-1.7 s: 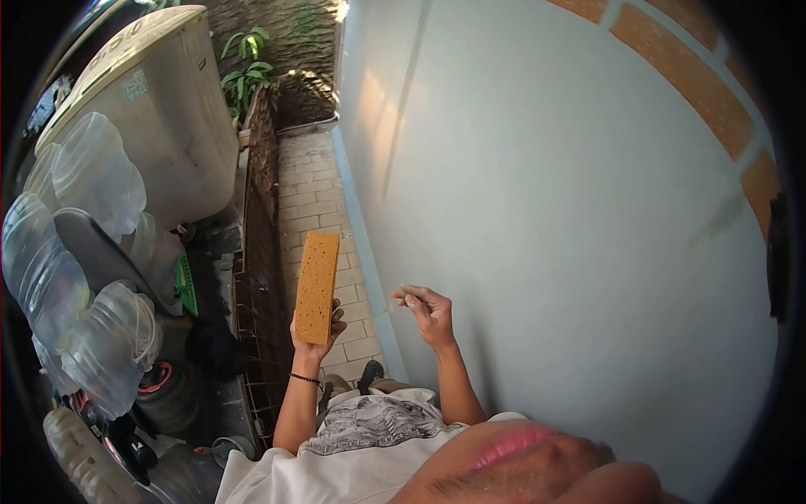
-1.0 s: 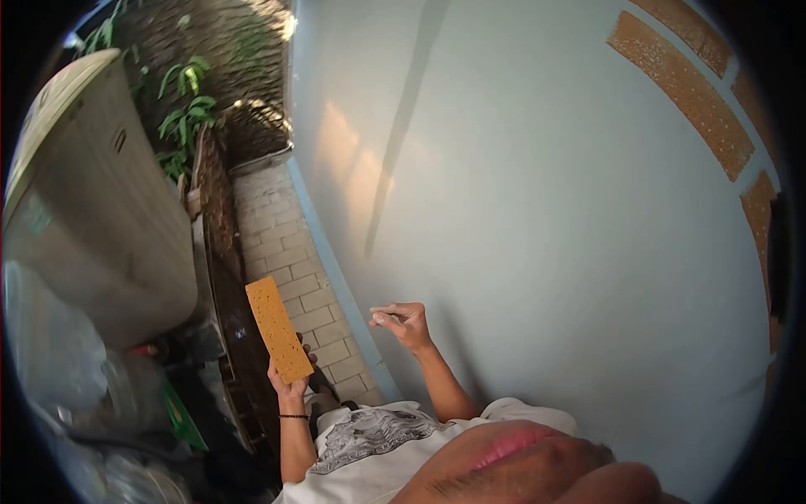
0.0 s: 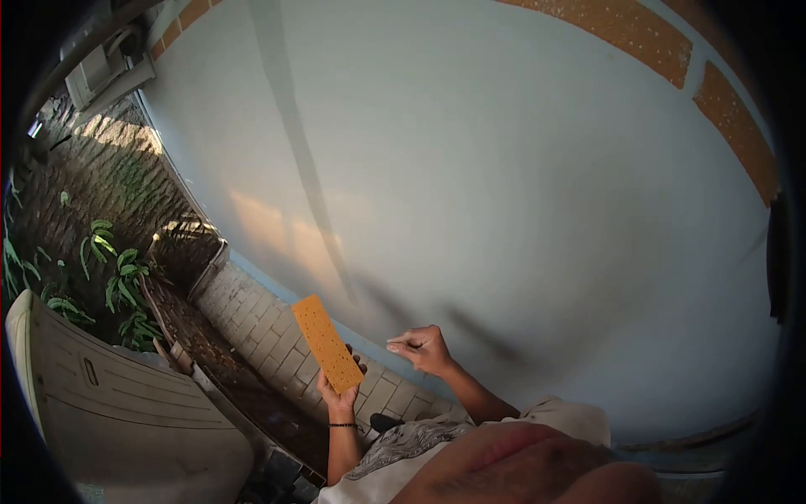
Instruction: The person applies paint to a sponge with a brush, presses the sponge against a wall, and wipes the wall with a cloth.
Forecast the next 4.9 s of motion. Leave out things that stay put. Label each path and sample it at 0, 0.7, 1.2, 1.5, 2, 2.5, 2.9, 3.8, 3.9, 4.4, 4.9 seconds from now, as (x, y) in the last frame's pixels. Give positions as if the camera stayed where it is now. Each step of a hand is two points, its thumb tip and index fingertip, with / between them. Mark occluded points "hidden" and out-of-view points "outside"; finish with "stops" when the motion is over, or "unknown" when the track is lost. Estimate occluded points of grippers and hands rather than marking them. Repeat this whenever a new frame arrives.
orange rectangular sponge: (327, 344) (374, 356) (438, 356) (496, 355) (593, 382) (537, 402) (515, 416) (568, 475) (572, 477) (585, 474) (587, 450)
left hand: (321, 363)/(336, 345) (364, 381)/(380, 358) (428, 380)/(447, 357) (484, 390)/(497, 357) (572, 396)/(589, 383) (521, 379)/(533, 396) (505, 389)/(509, 421) (563, 462)/(556, 484) (566, 465)/(560, 486) (578, 464)/(572, 485) (577, 441)/(577, 463)
right hand: (392, 348)/(391, 345) (469, 366)/(459, 374) (529, 378)/(514, 378) (590, 380)/(577, 399) (628, 411)/(619, 405) (549, 462)/(535, 451) (502, 468)/(501, 466) outside outside outside outside

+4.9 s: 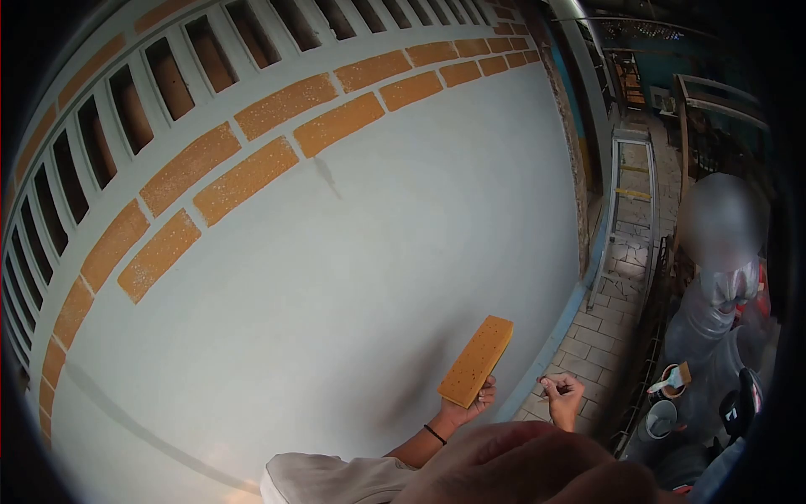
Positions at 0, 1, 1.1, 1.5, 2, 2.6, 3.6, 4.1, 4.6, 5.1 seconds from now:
orange rectangular sponge: (476, 362) (487, 370) (494, 370) (521, 375) (545, 381) (546, 387) (536, 392) (534, 392) (531, 386) (561, 334)
left hand: (465, 371)/(487, 371) (475, 379)/(495, 381) (483, 380)/(503, 382) (508, 385)/(528, 388) (530, 390)/(550, 400) (532, 394)/(551, 401) (522, 399)/(539, 407) (523, 398)/(536, 409) (523, 392)/(535, 401) (551, 338)/(565, 345)
right hand: (546, 377)/(547, 383) (573, 399)/(564, 418) (580, 403)/(570, 423) (616, 425)/(597, 435) (610, 442)/(605, 443) (631, 448)/(599, 466) (602, 448)/(615, 443) (621, 446)/(607, 446) (614, 435)/(615, 426) (648, 385)/(636, 380)

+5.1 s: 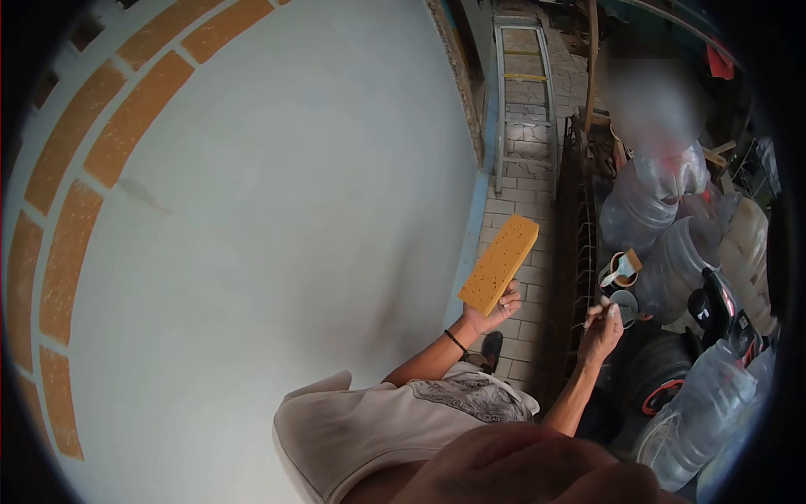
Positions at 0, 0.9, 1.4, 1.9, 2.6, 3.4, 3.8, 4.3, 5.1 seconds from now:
orange rectangular sponge: (499, 265) (538, 223) (543, 232) (523, 251) (514, 261) (538, 272) (527, 267) (496, 276) (495, 262)
wide paintbrush with light blue and white handle: (622, 267) (622, 267) (622, 267) (622, 267) (622, 267) (622, 267) (605, 269) (612, 268) (609, 276)
left hand: (488, 272)/(508, 276) (526, 230)/(540, 236) (530, 241)/(548, 245) (511, 260)/(530, 264) (499, 272)/(521, 278) (524, 275)/(542, 286) (513, 271)/(531, 279) (480, 280)/(498, 284) (478, 268)/(495, 271)
right hand: (616, 305)/(600, 300) (628, 268)/(607, 274) (629, 271)/(624, 272) (607, 272)/(613, 263) (614, 274)/(605, 275) (627, 307)/(631, 305) (593, 294)/(603, 271) (605, 284)/(607, 277) (608, 267)/(614, 265)

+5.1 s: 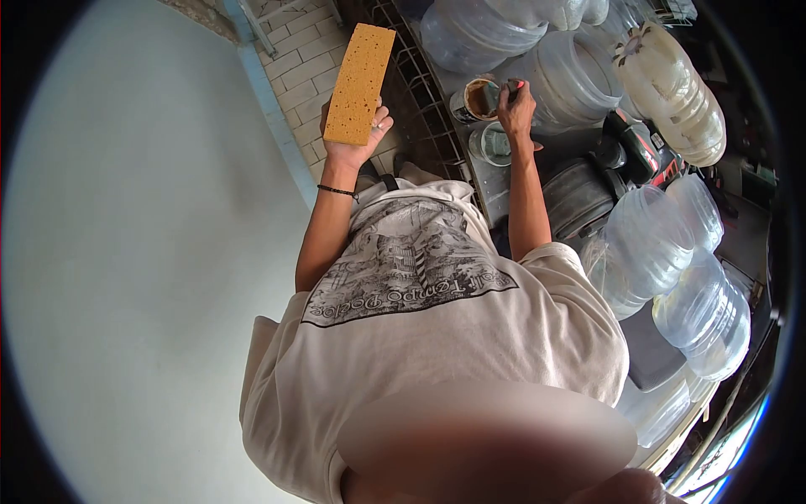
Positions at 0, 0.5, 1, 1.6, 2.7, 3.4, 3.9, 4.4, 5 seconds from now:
orange rectangular sponge: (359, 84) (383, 80) (410, 93) (437, 110) (427, 125) (424, 118) (408, 98) (364, 111) (319, 165)
wide paintbrush with light blue and white handle: (499, 93) (509, 95) (507, 107) (511, 105) (522, 85) (481, 87) (425, 110) (386, 88) (342, 224)
left hand: (337, 96)/(361, 95) (357, 92)/(387, 89) (385, 97)/(410, 95) (413, 106)/(437, 114) (403, 115)/(428, 127) (396, 107)/(420, 115) (378, 99)/(407, 101) (337, 124)/(365, 115) (306, 197)/(320, 177)
right hand: (505, 86)/(511, 84) (521, 90)/(529, 91) (534, 116)/(537, 122) (546, 116)/(543, 117) (548, 82)/(554, 77) (486, 103)/(490, 87) (441, 90)/(447, 77) (397, 99)/(395, 85) (329, 176)/(330, 164)

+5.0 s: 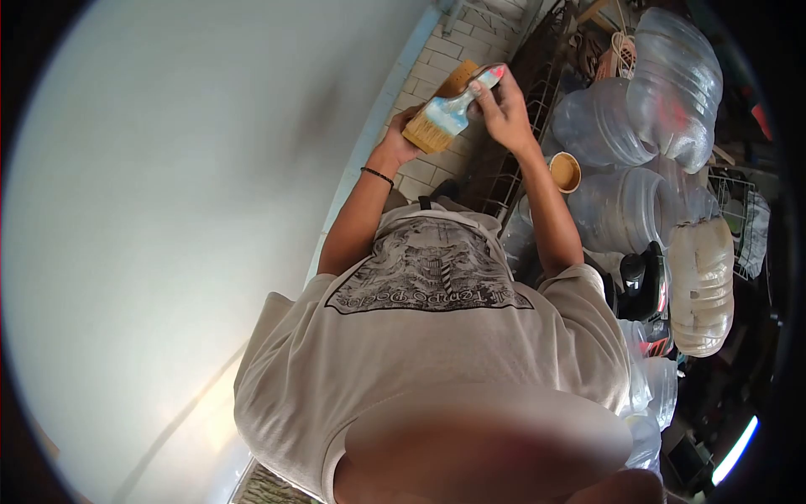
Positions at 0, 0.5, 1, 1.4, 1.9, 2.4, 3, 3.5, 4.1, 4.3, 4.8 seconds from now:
orange rectangular sponge: (443, 98) (348, 177) (313, 221) (299, 213) (318, 203) (371, 164) (459, 84) (500, 80) (509, 91) (513, 92) (523, 114)
wide paintbrush with light blue and white handle: (450, 112) (325, 236) (287, 241) (262, 301) (296, 199) (383, 146) (521, 105) (578, 138) (576, 167) (579, 167) (585, 186)
left hand: (413, 107)/(435, 107) (326, 195)/(348, 190) (292, 230)/(312, 223) (280, 227)/(297, 214) (292, 214)/(311, 207) (343, 164)/(366, 161) (435, 90)/(457, 86) (473, 75)/(493, 77) (488, 81)/(505, 87) (493, 80)/(509, 87) (508, 99)/(520, 108)
right hand: (472, 83)/(476, 81) (326, 207)/(330, 190) (295, 244)/(290, 234) (262, 295)/(261, 280) (302, 195)/(304, 178) (403, 119)/(416, 117) (558, 102)/(561, 110) (606, 149)/(606, 155) (590, 166)/(595, 173) (591, 167)/(596, 174) (604, 209)/(600, 212)

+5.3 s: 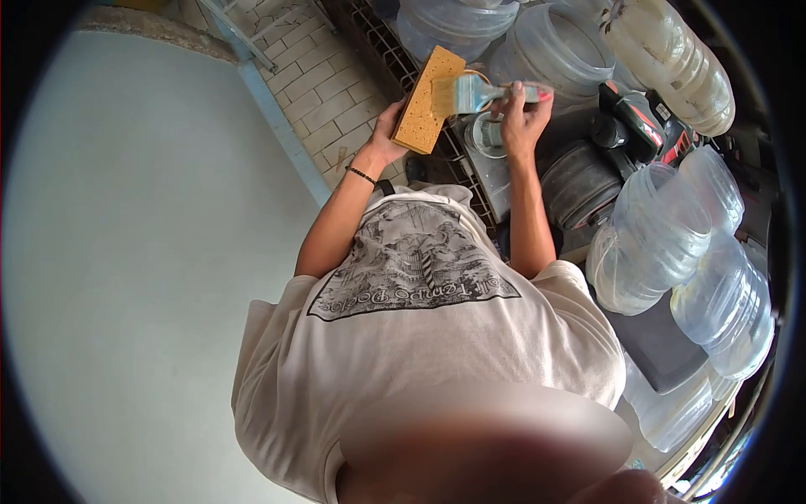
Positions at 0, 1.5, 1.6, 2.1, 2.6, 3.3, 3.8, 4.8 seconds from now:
orange rectangular sponge: (427, 100) (404, 99) (402, 93) (389, 92) (372, 97) (387, 104) (398, 115) (414, 138)
wide paintbrush with light blue and white handle: (480, 94) (409, 123) (413, 112) (412, 117) (419, 114) (416, 110) (414, 89) (468, 88)
left hand: (401, 99)/(426, 99) (375, 104)/(400, 101) (373, 102)/(398, 97) (364, 101)/(389, 93) (351, 111)/(373, 96) (359, 116)/(387, 105) (368, 120)/(398, 113) (384, 132)/(411, 133)
right hand: (519, 82)/(525, 84) (422, 110)/(430, 91) (436, 82)/(445, 73) (432, 80)/(441, 79) (441, 80)/(449, 78) (453, 71)/(461, 67) (430, 102)/(429, 89) (492, 71)/(495, 64)

